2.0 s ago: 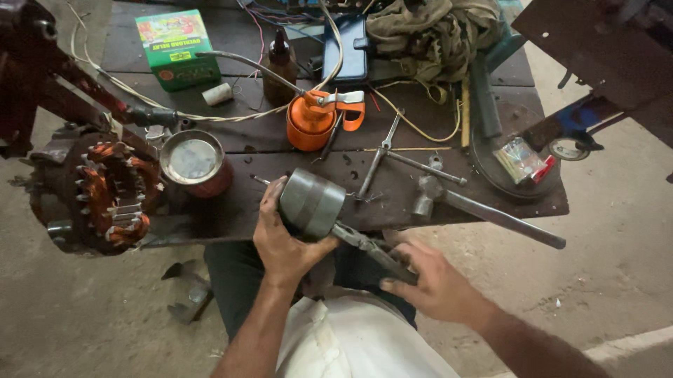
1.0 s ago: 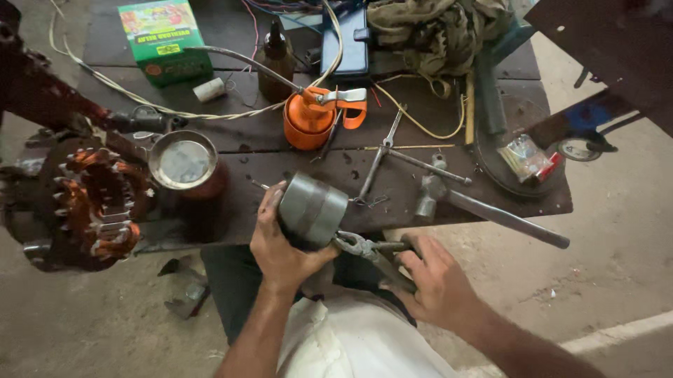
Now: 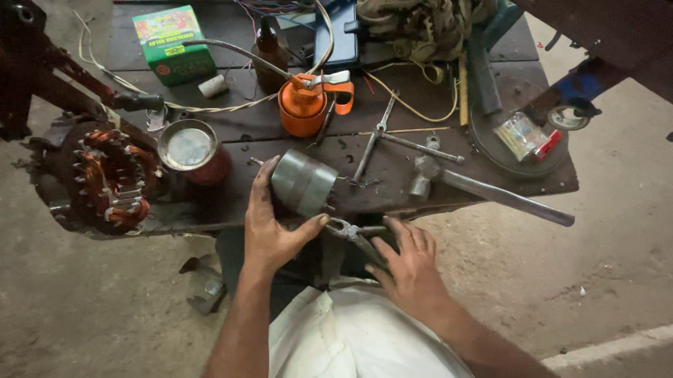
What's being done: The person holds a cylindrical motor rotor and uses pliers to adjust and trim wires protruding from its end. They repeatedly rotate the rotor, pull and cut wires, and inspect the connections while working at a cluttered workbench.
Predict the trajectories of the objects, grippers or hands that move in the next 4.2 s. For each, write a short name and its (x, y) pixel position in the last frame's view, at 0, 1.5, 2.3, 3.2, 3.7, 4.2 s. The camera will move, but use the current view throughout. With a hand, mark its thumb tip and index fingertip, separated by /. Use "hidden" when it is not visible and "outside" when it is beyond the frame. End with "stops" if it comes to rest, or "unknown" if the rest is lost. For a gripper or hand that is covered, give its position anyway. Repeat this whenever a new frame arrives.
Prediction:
steel pliers: (364, 239) (357, 251) (356, 257) (359, 247) (364, 238) (366, 236)
right hand: (371, 270)/(375, 238) (364, 281)/(365, 257) (366, 267)/(359, 266) (361, 273)/(368, 245) (369, 271)/(376, 242) (371, 254)/(376, 235)

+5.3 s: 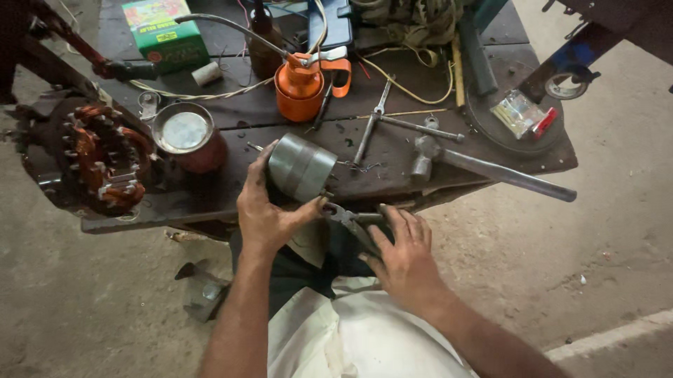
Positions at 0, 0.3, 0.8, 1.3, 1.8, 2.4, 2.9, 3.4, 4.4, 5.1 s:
steel pliers: (364, 226) (363, 227) (360, 227) (362, 232) (361, 229) (358, 228) (359, 231) (361, 243) (358, 230) (360, 246)
left hand: (324, 199)/(276, 144) (325, 201)/(275, 145) (322, 201)/(275, 146) (322, 201)/(273, 145) (321, 200)/(275, 145) (322, 201)/(276, 146) (318, 204)/(272, 148) (318, 202)/(274, 146) (319, 202)/(272, 148) (316, 200)/(251, 156)
right hand: (368, 259)/(374, 228) (365, 256)/(372, 226) (366, 257)/(372, 227) (364, 259)/(375, 234) (369, 261)/(372, 231) (364, 259)/(368, 227) (369, 258)/(371, 231) (369, 256)/(361, 262) (368, 253)/(371, 235) (367, 277)/(366, 248)

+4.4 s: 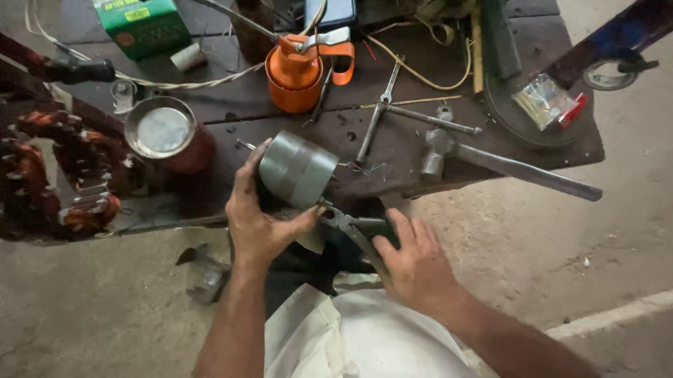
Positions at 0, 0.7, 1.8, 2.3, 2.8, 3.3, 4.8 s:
steel pliers: (365, 233) (366, 251) (392, 234) (379, 222) stops
left hand: (321, 207)/(265, 147) (318, 205)/(240, 159) (323, 229)/(261, 134) (326, 197)/(262, 138) (334, 201)/(258, 142) (329, 202)/(265, 145) (332, 195)/(265, 136)
right hand: (376, 258)/(379, 239) (374, 284)/(374, 252) (395, 271)/(398, 238) (387, 260)/(396, 226) (391, 250)/(396, 221) (390, 258)/(398, 223) (385, 254)/(394, 220)

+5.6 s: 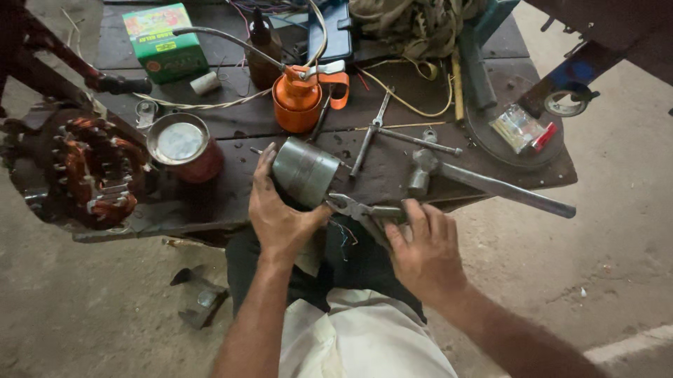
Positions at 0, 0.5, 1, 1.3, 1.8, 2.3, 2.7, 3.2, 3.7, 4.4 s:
steel pliers: (373, 218) (372, 227) (373, 217) (372, 226) (367, 217) (368, 220) (363, 231) (408, 195) (396, 167) (380, 136)
T-handle socket wrench: (388, 133) (388, 133) (388, 133) (388, 133) (388, 133) (388, 133) (388, 133) (388, 133) (388, 133) (361, 106)
left hand: (332, 201)/(271, 152) (333, 197)/(272, 148) (330, 200)/(270, 149) (331, 201)/(270, 148) (330, 198)/(269, 148) (331, 201)/(268, 153) (332, 198)/(269, 149) (296, 209)/(256, 145) (330, 198)/(256, 140) (329, 200)/(301, 123)
right hand: (390, 237)/(388, 220) (382, 262)/(374, 251) (393, 233)/(395, 222) (381, 267)/(389, 260) (388, 240)/(389, 220) (375, 247)/(386, 220) (375, 270)/(374, 240) (408, 227)/(423, 200) (386, 201)/(404, 186) (376, 173)/(386, 145)

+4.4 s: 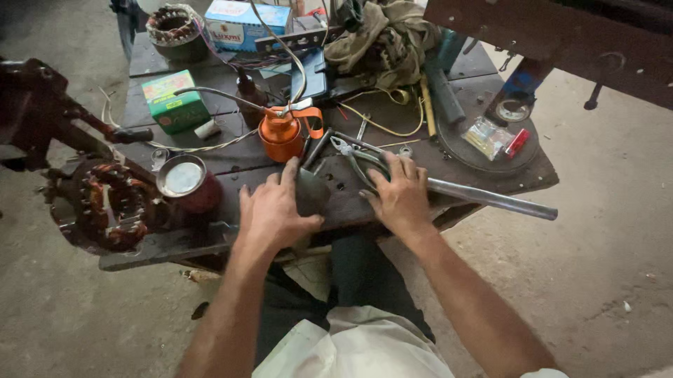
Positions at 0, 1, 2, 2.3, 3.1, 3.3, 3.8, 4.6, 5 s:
cylindrical metal motor: (303, 197) (305, 222) (310, 224) (310, 222) (312, 221) (315, 214) (302, 203) (306, 203) (306, 217)
steel pliers: (364, 162) (374, 149) stops
left hand: (319, 222)/(290, 157) (298, 242)/(328, 190) (317, 247)/(328, 189) (318, 249)/(328, 188) (321, 250)/(331, 186) (337, 244)/(329, 176) (333, 230)/(326, 166) (308, 234)/(305, 175) (301, 248)/(316, 186)
right hand: (364, 195)/(370, 170) (350, 215)/(352, 220) (352, 223)/(357, 227) (353, 218)/(359, 237) (358, 210)/(366, 240) (371, 210)/(381, 226) (462, 163)/(460, 153) (454, 165)/(456, 154) (430, 132)/(432, 122)

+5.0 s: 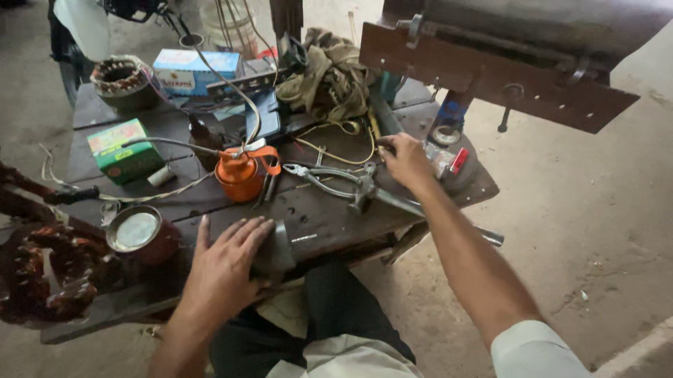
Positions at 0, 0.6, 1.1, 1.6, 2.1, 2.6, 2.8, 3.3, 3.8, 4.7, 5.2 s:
cylindrical metal motor: (265, 250) (267, 257) (270, 258) (270, 259) (270, 263) (265, 254) (266, 255) (267, 256) (272, 262) (267, 258) (279, 248)
thin metal rod: hidden hidden hidden hidden (354, 122) (321, 227) (324, 236) (313, 237) hidden hidden hidden
left hand: (265, 282)/(272, 218) (260, 284)/(273, 226) (258, 278)/(277, 239) (256, 278)/(276, 241) (249, 280)/(278, 236) (257, 270)/(272, 237) (263, 275)/(272, 238) (264, 280)/(273, 239) (255, 279)/(277, 245) (289, 278)/(258, 239) (241, 284)/(260, 240)
right hand: (380, 151)/(380, 141) (363, 132)/(365, 130) (372, 113)/(373, 112) (362, 112)/(364, 108) (362, 123)/(365, 118) (327, 231)/(333, 225) (328, 238)/(333, 235) (319, 243)/(322, 238) (304, 244)/(309, 243) (291, 305)/(296, 284) (296, 269)/(311, 214)

